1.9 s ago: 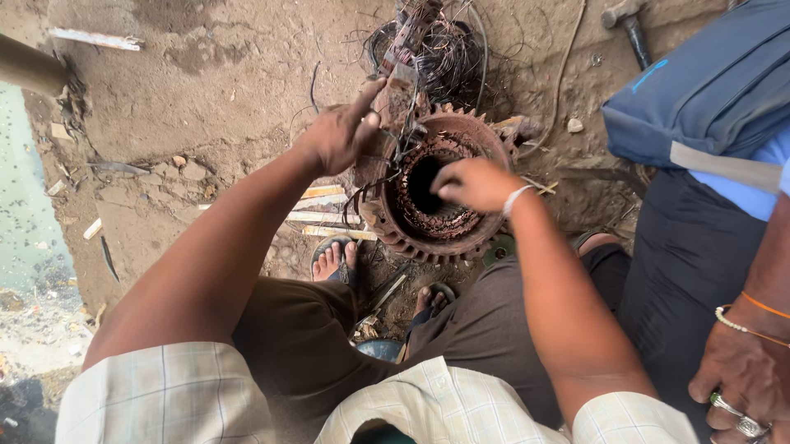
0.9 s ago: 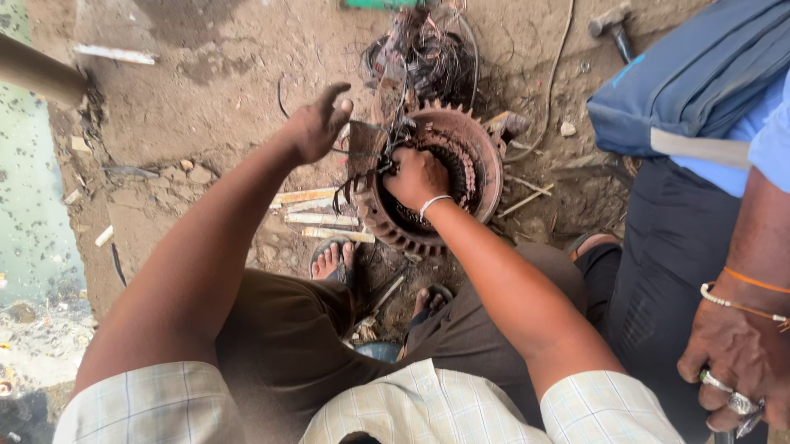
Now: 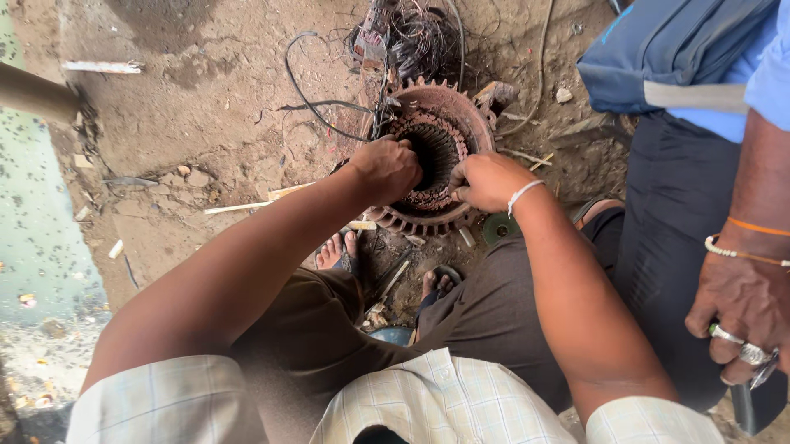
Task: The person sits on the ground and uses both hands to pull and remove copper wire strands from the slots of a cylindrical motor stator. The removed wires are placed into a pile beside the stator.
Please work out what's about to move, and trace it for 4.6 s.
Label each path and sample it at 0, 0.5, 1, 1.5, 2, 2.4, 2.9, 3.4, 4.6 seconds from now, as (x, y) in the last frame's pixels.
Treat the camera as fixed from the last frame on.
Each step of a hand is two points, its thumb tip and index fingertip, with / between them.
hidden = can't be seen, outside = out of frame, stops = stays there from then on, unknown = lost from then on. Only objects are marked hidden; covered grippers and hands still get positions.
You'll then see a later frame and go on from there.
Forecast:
thin copper wire strand: hidden hidden hidden hidden (396, 179) (408, 150) (423, 130) hidden hidden
left hand: (414, 179)/(397, 177) (401, 198)/(394, 189) (420, 162)/(408, 169) (367, 148)/(366, 158) (364, 152)/(367, 158) (403, 160)/(395, 158) (412, 129)/(392, 149) (373, 107)/(378, 117) (388, 144)/(387, 152)
right hand: (459, 197)/(458, 189) (573, 49)/(561, 48) (470, 105)/(470, 105) (395, 178)/(396, 176) (394, 183)/(399, 181) (424, 131)/(421, 135) (426, 136)/(433, 137) (474, 32)/(486, 24) (400, 153)/(408, 154)

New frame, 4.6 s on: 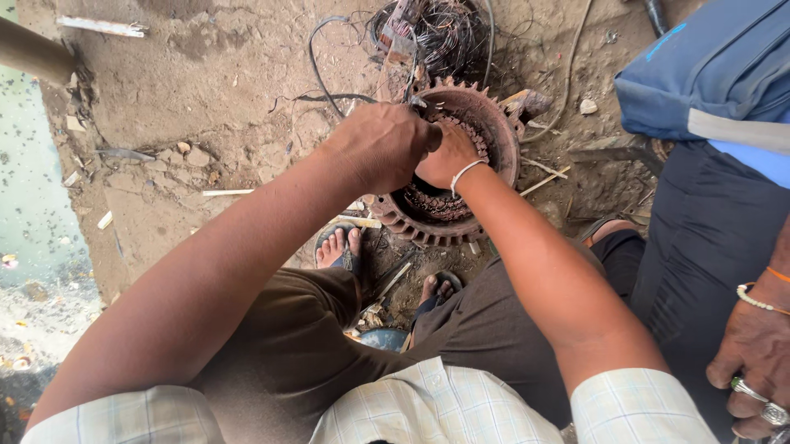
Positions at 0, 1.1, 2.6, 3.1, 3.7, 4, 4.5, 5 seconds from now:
left hand: (408, 146)/(405, 154) (422, 134)/(419, 141) (427, 80)/(408, 44) (347, 28)/(357, 19) (366, 56)/(384, 26) (367, 72)/(383, 49) (361, 72)/(373, 60) (357, 79)/(368, 67)
right hand: (415, 153)/(424, 155) (452, 113)/(453, 109) (490, 135)/(487, 123) (438, 152)/(431, 137) (420, 159)/(414, 145) (420, 162)/(408, 144) (402, 191)/(396, 177) (405, 198)/(396, 176)

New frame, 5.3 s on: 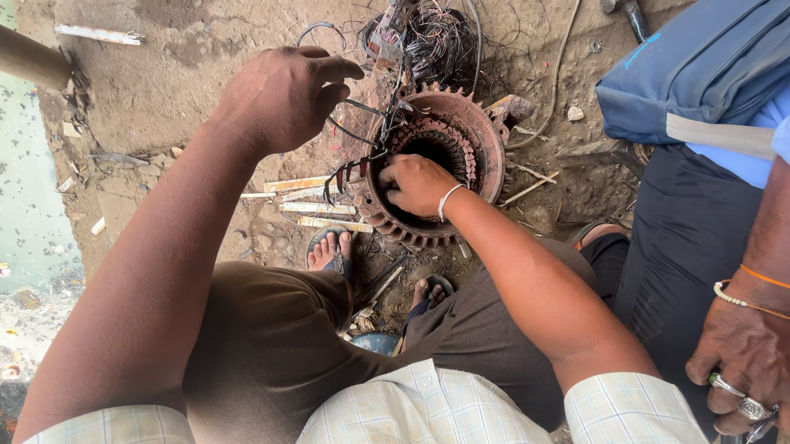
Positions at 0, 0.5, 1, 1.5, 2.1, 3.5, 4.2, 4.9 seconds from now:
left hand: (342, 86)/(354, 74) (340, 88)/(349, 76) (343, 101)/(351, 79) (372, 94)/(369, 110) (349, 27)/(356, 19) (324, 27)/(327, 20) (319, 29)/(327, 21) (326, 40)/(331, 29)
right hand: (390, 195)/(386, 183) (395, 199)/(388, 179) (393, 199)/(385, 180) (421, 196)/(418, 192) (451, 204)/(445, 201) (401, 161)/(410, 125) (389, 180)/(398, 158) (387, 174)/(401, 151)

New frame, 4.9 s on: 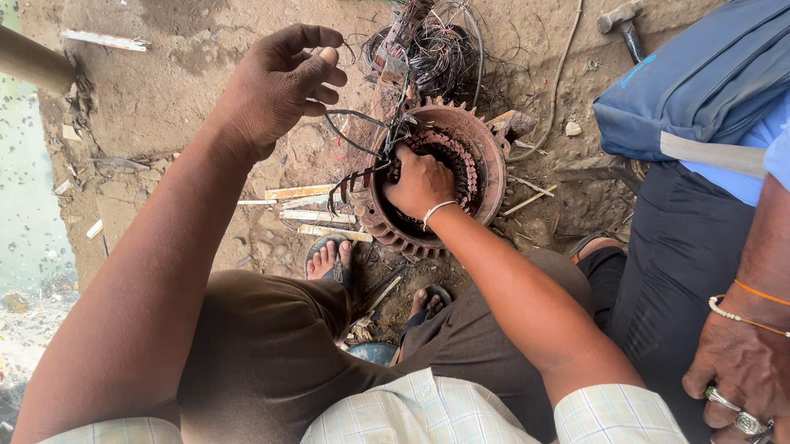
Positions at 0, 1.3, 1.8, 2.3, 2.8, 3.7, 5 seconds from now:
left hand: (336, 53)/(340, 43) (351, 62)/(353, 48) outside/(314, 4) outside outside outside (306, 133)/(293, 109)
right hand: (389, 184)/(403, 162) (434, 164)/(441, 159) (429, 166)/(431, 157) (383, 173)/(391, 160) (482, 116)/(486, 111) (402, 202)/(400, 193) (402, 209)/(404, 200)

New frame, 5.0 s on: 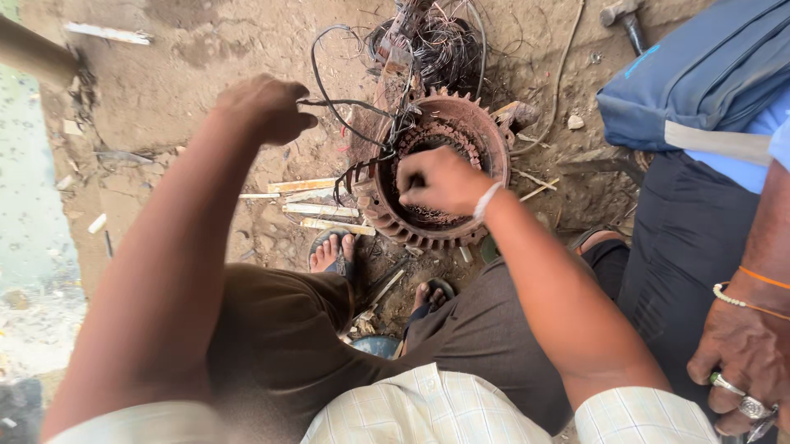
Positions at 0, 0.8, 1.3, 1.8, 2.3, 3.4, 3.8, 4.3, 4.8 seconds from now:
left hand: (310, 125)/(297, 102) (266, 106)/(256, 81) (271, 111)/(259, 84) (281, 117)/(269, 84) (275, 109)/(267, 83) (272, 107)/(260, 90) (268, 111)/(258, 88) (275, 114)/(264, 89) (273, 110)/(262, 84)
right hand: (406, 201)/(408, 191) (506, 68)/(528, 45) (420, 218)/(395, 199) (415, 210)/(400, 207) (407, 182)/(406, 178) (438, 202)/(430, 197) (418, 214)/(394, 202) (410, 215)/(399, 212) (499, 94)/(514, 75)

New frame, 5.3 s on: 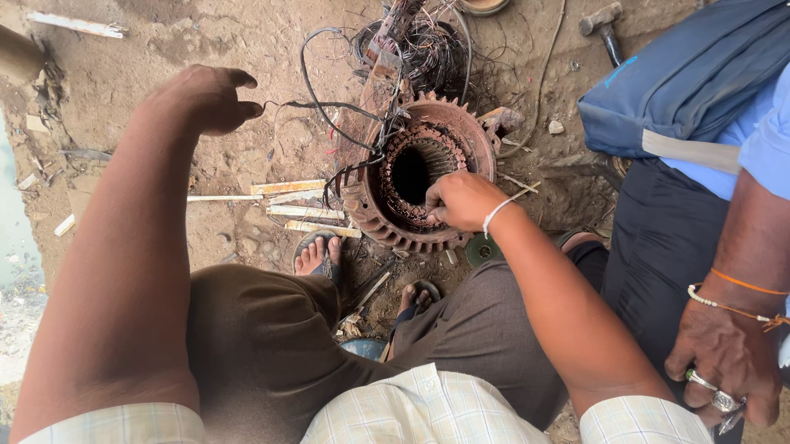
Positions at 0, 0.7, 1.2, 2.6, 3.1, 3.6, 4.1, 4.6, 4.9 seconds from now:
left hand: (264, 111)/(254, 84) outside/(580, 435) (173, 61)/(203, 2) (249, 101)/(246, 60) (247, 104)/(245, 64) (255, 101)/(250, 63) (255, 104)/(250, 67) stops
right hand: (433, 218)/(434, 210) (437, 211)/(431, 205) (434, 207)/(430, 201) (419, 205)/(429, 201) (415, 211)/(430, 205) (415, 207)/(424, 200) (408, 207)/(422, 204) (438, 207)/(446, 207) (427, 206)/(436, 202)

